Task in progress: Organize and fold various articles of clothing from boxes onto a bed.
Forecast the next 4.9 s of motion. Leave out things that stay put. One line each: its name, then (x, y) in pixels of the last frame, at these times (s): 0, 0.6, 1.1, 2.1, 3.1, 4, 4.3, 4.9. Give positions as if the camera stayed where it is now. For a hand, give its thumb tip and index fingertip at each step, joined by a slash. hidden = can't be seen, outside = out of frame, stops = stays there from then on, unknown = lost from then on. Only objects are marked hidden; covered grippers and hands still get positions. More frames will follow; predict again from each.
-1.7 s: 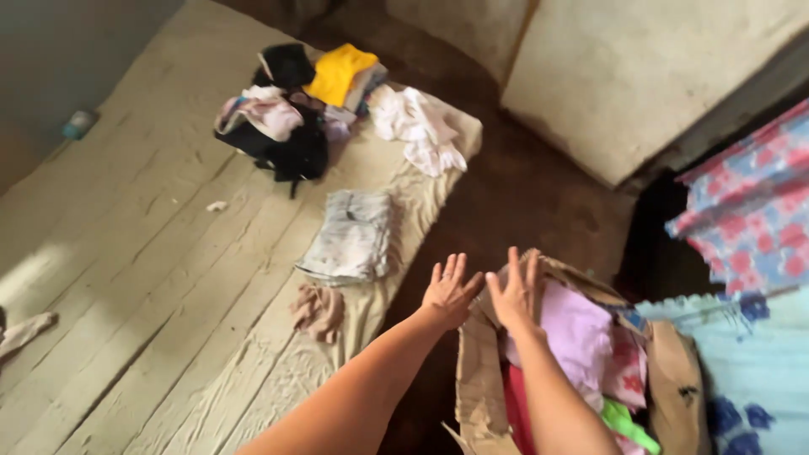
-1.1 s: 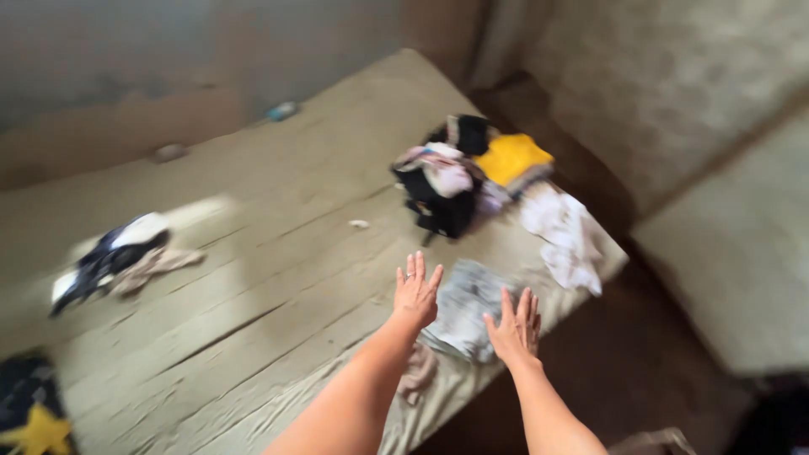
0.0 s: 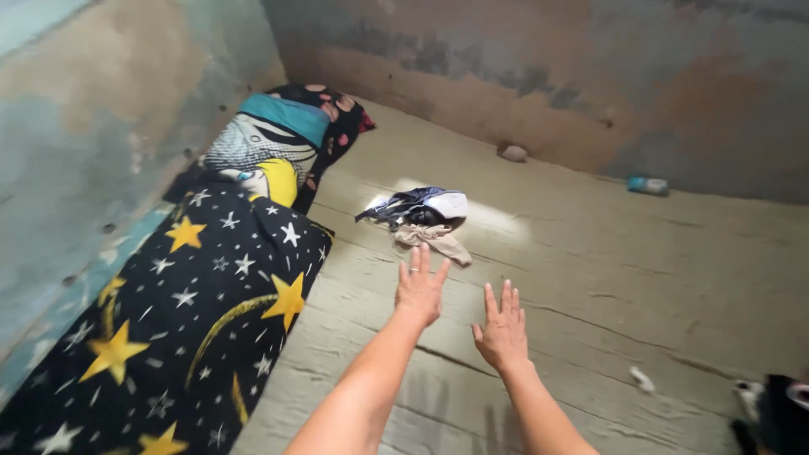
blue bra: (417, 206) (417, 206) (417, 206) (436, 222) (586, 361) outside outside outside
pale pink underwear: (434, 241) (434, 241) (470, 259) (445, 254) (550, 376) outside outside outside
black sock: (423, 217) (423, 217) (457, 233) (448, 231) (619, 349) outside outside outside
left hand: (432, 295)/(445, 256) (435, 269)/(448, 247) (443, 261)/(451, 250) (440, 256)/(438, 239) (548, 339)/(566, 342) outside outside outside
right hand: (474, 324)/(489, 281) (466, 306)/(474, 282) (468, 317)/(473, 287) (455, 400)/(468, 364) (548, 359)/(547, 347) outside outside outside

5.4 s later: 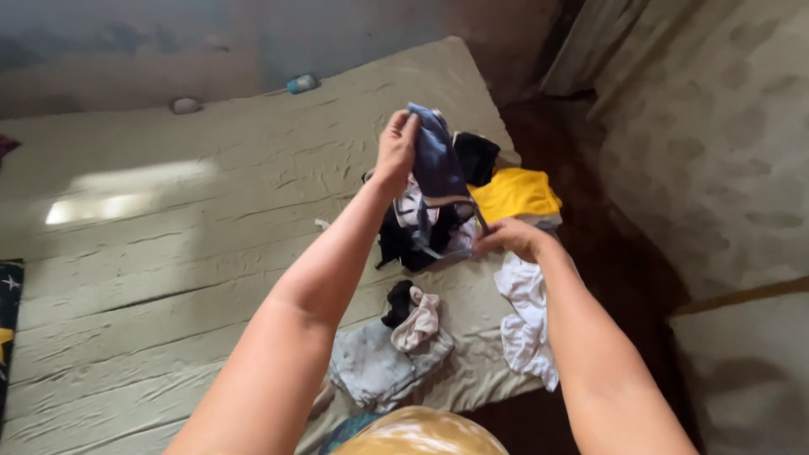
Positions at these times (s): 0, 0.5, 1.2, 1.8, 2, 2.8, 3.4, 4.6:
blue bra: (436, 164) (420, 178) (449, 172) (427, 195) (430, 204) (436, 175) (425, 161) (407, 163)
left hand: (416, 119)/(422, 118) (387, 141)/(392, 143) (455, 133)/(461, 134) (425, 168)/(430, 169) (426, 166)/(427, 167) (425, 152)/(438, 163) (399, 131)/(431, 149) (432, 183)/(389, 164)
right hand: (478, 251)/(473, 247) (499, 248)/(505, 252) (476, 198)/(474, 206) (452, 180)/(445, 172) (446, 173)/(443, 169) (461, 137)/(460, 142) (461, 154)/(459, 147) (420, 142)/(418, 143)

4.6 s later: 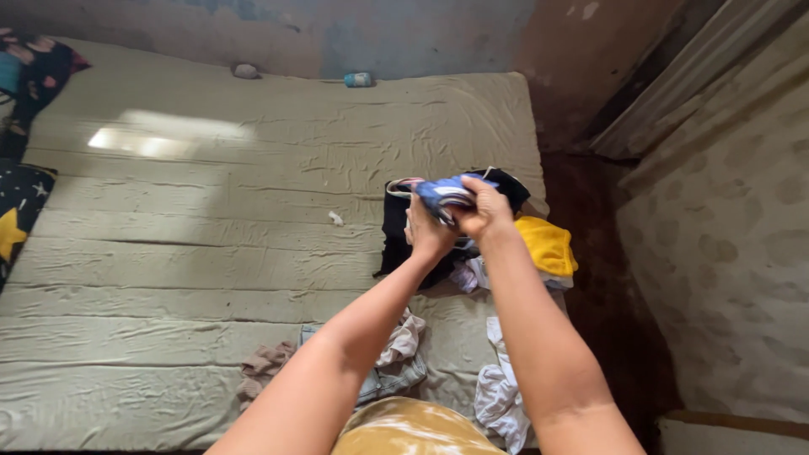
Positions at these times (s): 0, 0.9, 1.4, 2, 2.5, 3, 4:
blue bra: (445, 195) (443, 235) (479, 230) (505, 166) (501, 167) (513, 175) (513, 175)
black sock: (381, 311) (381, 311) (381, 311) (381, 311) (381, 311) (381, 311) (409, 284)
left hand: (464, 220)/(427, 188) (447, 201)/(454, 211) (458, 217)/(458, 206) (468, 179)/(459, 169) (441, 186)/(434, 177) (396, 243)/(392, 237) (403, 293)/(399, 268)
right hand: (464, 177)/(461, 177) (456, 239)/(462, 217) (486, 230)/(483, 229) (503, 172)/(526, 154) (483, 192)/(491, 171) (438, 271)/(434, 264) (414, 276)/(423, 272)

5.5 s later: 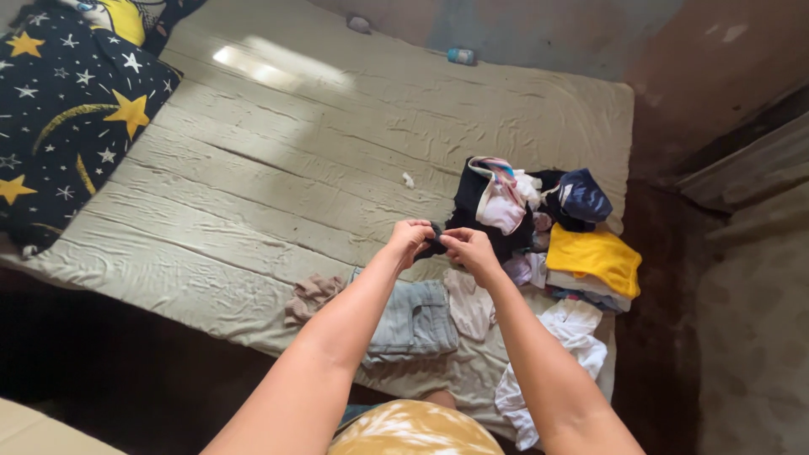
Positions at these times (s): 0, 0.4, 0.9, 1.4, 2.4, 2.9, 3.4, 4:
black sock: (434, 240) (448, 237) (501, 235) (561, 259) (584, 265) (578, 261) (552, 268) (696, 292)
left hand: (433, 234)/(430, 225) (445, 234)/(445, 220) (500, 231)/(497, 220) (556, 256)/(559, 236) (568, 258)/(576, 240) (567, 250)/(562, 234) (530, 253)/(532, 250) (444, 219)/(445, 228)
right hand: (443, 238)/(443, 236) (452, 236)/(455, 235) (511, 237)/(513, 237) (563, 252)/(564, 254) (583, 259)/(594, 262) (586, 271)/(588, 264) (566, 275)/(566, 270) (667, 297)/(664, 300)

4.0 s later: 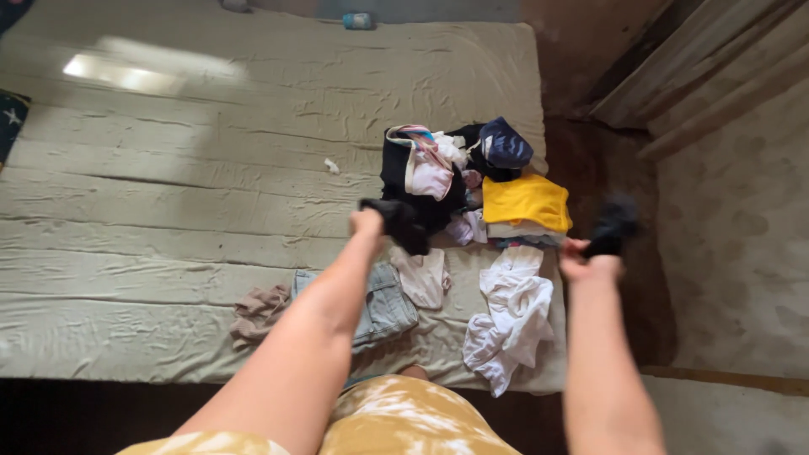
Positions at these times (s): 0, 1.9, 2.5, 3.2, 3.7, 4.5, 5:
black sock: (612, 229) (452, 208) (421, 211) (404, 231) (329, 234) (399, 265) (376, 233)
black sock: (402, 224) (401, 269) (401, 269) (401, 269) (395, 282) (452, 215) (457, 209)
left hand: (369, 206)/(373, 215) (418, 174)/(459, 196) (363, 192)/(357, 204) (358, 210)/(359, 224) (337, 223)/(325, 239) (423, 226)/(423, 222) (391, 204)/(391, 200)
right hand: (589, 237)/(587, 240) (481, 209)/(464, 207) (496, 221)/(502, 214) (462, 246)/(468, 235) (401, 302)/(403, 291) (484, 214)/(452, 212) (518, 228)/(522, 226)

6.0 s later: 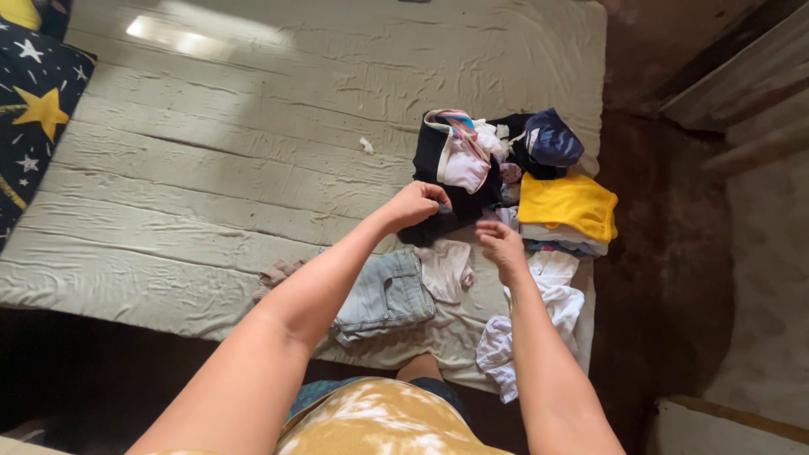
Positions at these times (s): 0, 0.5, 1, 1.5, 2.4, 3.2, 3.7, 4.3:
black sock: (423, 227) (434, 234) (459, 219) (479, 213) (422, 220) (443, 223) (456, 228) (472, 212)
black sock: (436, 224) (432, 236) (456, 226) (479, 221) (412, 222) (438, 226) (469, 247) (492, 217)
left hand: (435, 209)/(447, 210) (449, 205)/(458, 208) (451, 222)/(457, 195) (448, 206)/(449, 194) (404, 198)/(434, 192) (422, 171)/(454, 191) (422, 189)/(420, 162) (430, 200)/(429, 190)
right hand: (480, 237)/(478, 225) (450, 225)/(455, 208) (472, 201)/(488, 187) (526, 175)/(525, 177) (395, 231)/(398, 228) (467, 200)/(475, 193) (492, 237)/(491, 234) (510, 214)/(498, 204)

